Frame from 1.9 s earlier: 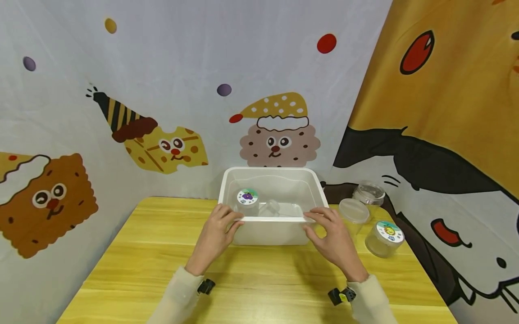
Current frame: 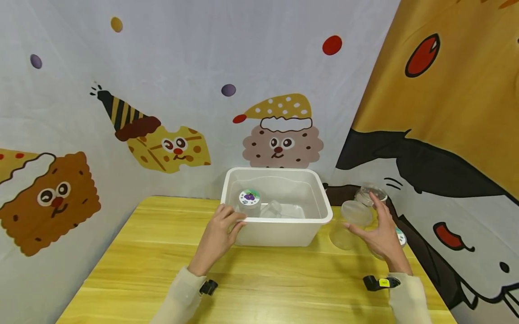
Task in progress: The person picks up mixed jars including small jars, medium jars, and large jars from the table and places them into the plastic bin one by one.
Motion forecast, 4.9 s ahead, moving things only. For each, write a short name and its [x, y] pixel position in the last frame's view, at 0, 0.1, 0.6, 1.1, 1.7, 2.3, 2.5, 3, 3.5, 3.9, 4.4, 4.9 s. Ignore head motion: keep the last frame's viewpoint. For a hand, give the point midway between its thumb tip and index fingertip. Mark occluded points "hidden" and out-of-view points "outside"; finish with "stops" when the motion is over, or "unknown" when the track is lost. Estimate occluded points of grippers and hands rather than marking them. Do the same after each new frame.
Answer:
clear plastic jar with frosted lid: [351, 225] [351, 225] [351, 225] [351, 225] [352, 222] [354, 213] [356, 209] [353, 197] [349, 189] [344, 182] [327, 176] [311, 176]
right hand: [363, 209] [363, 210] [361, 213] [359, 216] [361, 212] [362, 205] [363, 201] [357, 190] [353, 182] [345, 175] [325, 172] [308, 173]

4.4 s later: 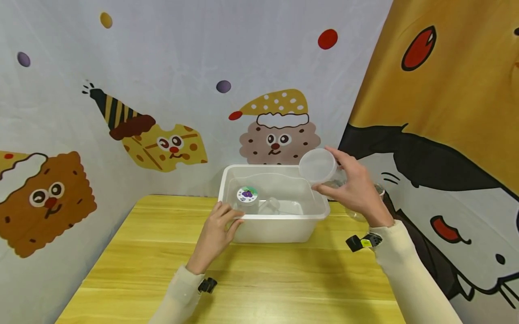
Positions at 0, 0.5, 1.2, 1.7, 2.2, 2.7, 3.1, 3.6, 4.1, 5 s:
clear plastic jar with frosted lid: [324, 172] [307, 172] [281, 208] stops
right hand: [322, 168] [304, 170] [305, 174] [313, 180] [329, 183] [351, 189] [363, 193] [377, 200] [386, 207] [397, 224]

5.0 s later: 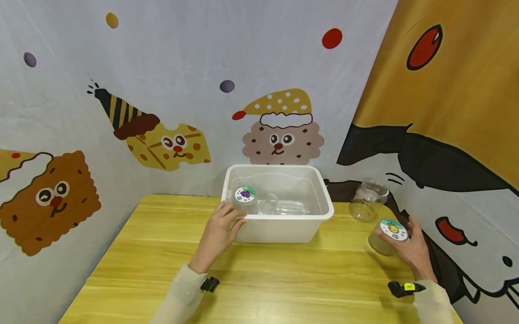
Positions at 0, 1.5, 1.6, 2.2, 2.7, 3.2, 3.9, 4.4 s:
small jar with pineapple label lid: [388, 237] [389, 237] [389, 236] [388, 225] [382, 212] [374, 202] [362, 192] [350, 184]
right hand: [401, 225] [402, 231] [402, 231] [399, 221] [392, 209] [384, 197] [371, 186] [356, 179]

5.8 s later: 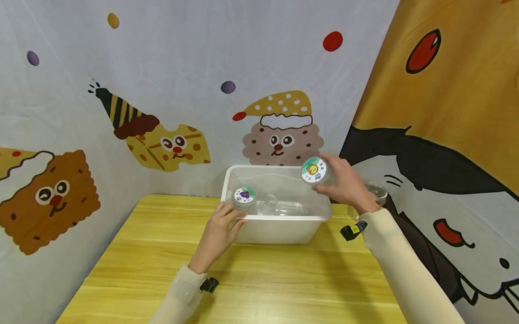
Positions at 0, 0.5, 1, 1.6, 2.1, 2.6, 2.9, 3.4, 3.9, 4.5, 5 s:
small jar with pineapple label lid: [319, 172] [285, 193] stops
right hand: [318, 172] [309, 171] [313, 170] [329, 171] [344, 170] [359, 171] [368, 174] [379, 181] [381, 190] [378, 195] [379, 198]

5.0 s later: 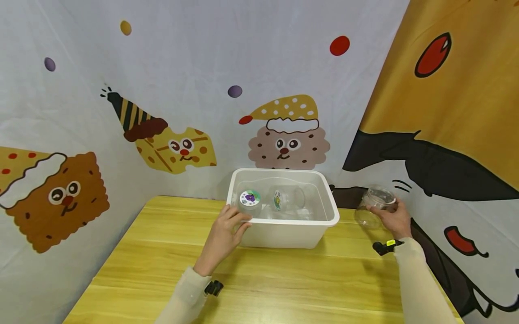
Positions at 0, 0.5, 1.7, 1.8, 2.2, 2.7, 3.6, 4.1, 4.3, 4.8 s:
large clear jar with transparent lid: [375, 207] [377, 208] [377, 198] [376, 196] [372, 192] [365, 186] [346, 176] [330, 172] [324, 172] [313, 176]
right hand: [387, 203] [390, 204] [387, 193] [385, 192] [382, 186] [373, 180] [350, 170] [331, 171] [324, 172] [313, 174]

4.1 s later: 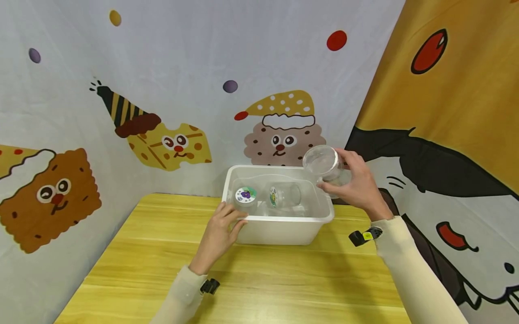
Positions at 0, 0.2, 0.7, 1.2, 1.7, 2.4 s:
large clear jar with transparent lid: [327, 169] [321, 169] [310, 173] [290, 198] stops
right hand: [327, 168] [320, 169] [309, 171] [309, 171] [311, 173] [329, 179]

